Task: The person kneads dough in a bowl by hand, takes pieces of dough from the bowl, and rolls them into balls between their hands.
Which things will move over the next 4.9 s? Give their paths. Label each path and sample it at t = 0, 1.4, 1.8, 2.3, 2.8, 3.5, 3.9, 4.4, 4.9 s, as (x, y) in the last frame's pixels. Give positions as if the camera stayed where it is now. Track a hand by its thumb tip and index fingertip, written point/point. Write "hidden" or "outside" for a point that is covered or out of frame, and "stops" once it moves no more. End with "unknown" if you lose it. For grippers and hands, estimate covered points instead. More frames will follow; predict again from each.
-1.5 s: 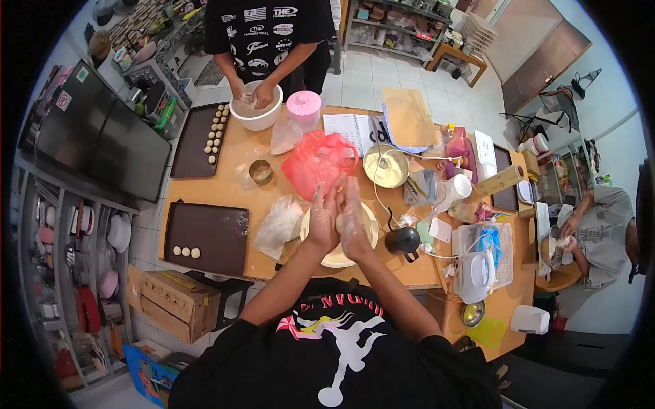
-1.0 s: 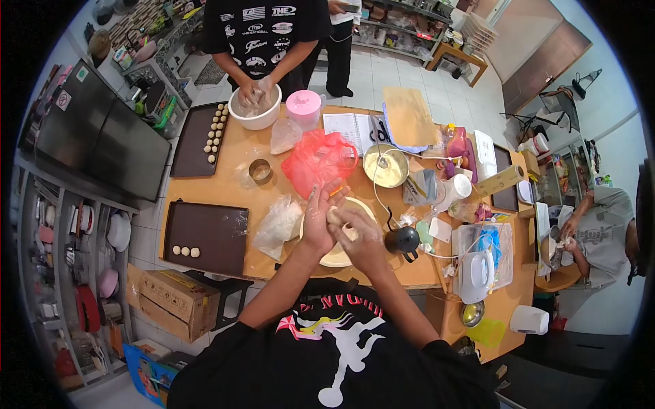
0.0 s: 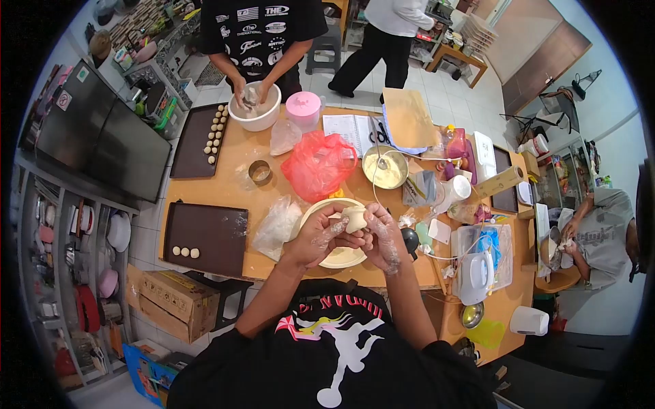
left hand: (344, 221)/(353, 208) (358, 228)/(363, 220) (350, 227)/(355, 219) (352, 235)/(361, 220) (350, 228)/(348, 212) (347, 223)/(344, 217) (333, 212)/(344, 221) (340, 204)/(357, 209) (342, 209)/(344, 219)
right hand: (369, 213)/(365, 214) (352, 221)/(349, 225) (359, 228)/(357, 210) (374, 224)/(364, 217) (360, 218)/(351, 218) (349, 228)/(344, 225) (351, 224)/(349, 217) (362, 218)/(356, 209) (356, 223)/(341, 223)

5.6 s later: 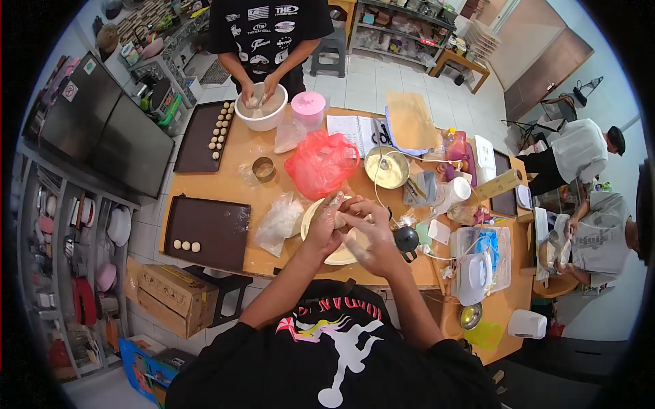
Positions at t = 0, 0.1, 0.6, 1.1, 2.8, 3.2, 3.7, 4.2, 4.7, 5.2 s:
small dough ball: (340, 220) (338, 220) (350, 228) (353, 228) (324, 240) hidden hidden hidden hidden hidden
left hand: (336, 194)/(347, 188) (338, 193)/(345, 189) (352, 204)/(354, 192) (327, 196)/(358, 190) (322, 204)/(357, 210) (313, 201)/(350, 203) (327, 203)/(374, 213) (337, 205)/(382, 192) (330, 188)/(374, 197) (333, 190)/(372, 193)
right hand: (352, 233)/(353, 213) (374, 215)/(376, 197) (385, 184)/(371, 165) (354, 197)/(363, 167) (339, 215)/(353, 193) (330, 222)/(347, 191) (319, 228)/(341, 187) (329, 230)/(338, 190) (333, 214)/(342, 177) (312, 220)/(320, 183)

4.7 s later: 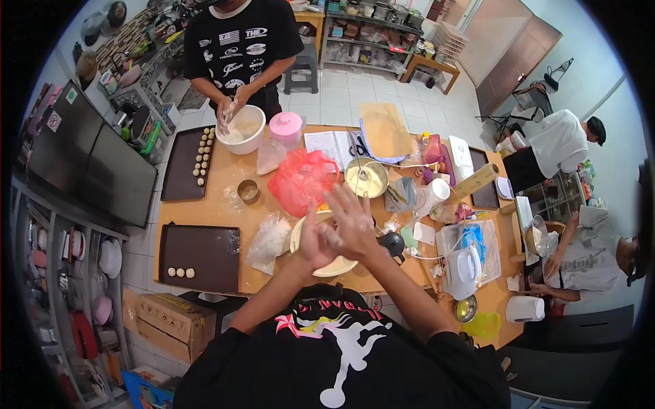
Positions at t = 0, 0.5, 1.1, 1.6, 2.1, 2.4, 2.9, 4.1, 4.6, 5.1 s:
left hand: (314, 204)/(356, 208) (317, 205)/(354, 204) (301, 196)/(344, 185) (298, 198)/(343, 192) (311, 207)/(353, 212) (302, 201)/(343, 206) (314, 208)/(353, 213) (317, 207)/(362, 219) (314, 204)/(360, 201) (303, 199)/(355, 197)
right hand: (320, 228)/(325, 192) (301, 236)/(304, 200) (317, 216)/(324, 189) (319, 222)/(329, 190) (311, 229)/(323, 192) (313, 231)/(321, 195) (315, 229)/(325, 194) (310, 235)/(318, 198) (297, 246)/(295, 209) (325, 218)/(319, 185)

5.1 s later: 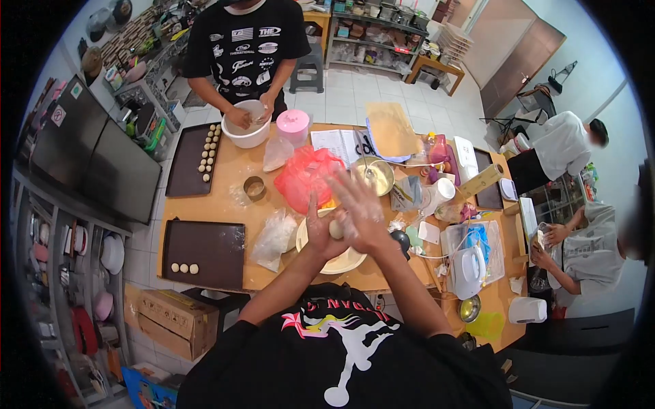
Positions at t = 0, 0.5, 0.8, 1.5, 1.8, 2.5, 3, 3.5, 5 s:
left hand: (312, 194)/(364, 193) (321, 212)/(335, 186) (363, 271)/(348, 197) (343, 259)/(321, 175) (313, 216)/(313, 168) (319, 197)/(352, 195) (312, 196)/(348, 191) (314, 199)/(354, 199) (312, 203)/(355, 205)
right hand: (334, 213)/(329, 179) (345, 199)/(346, 177) (375, 191)/(352, 183) (374, 199)/(357, 179) (359, 204)/(356, 175) (334, 205)/(340, 173) (323, 224)/(322, 195) (327, 218)/(334, 188) (326, 221)/(327, 191)

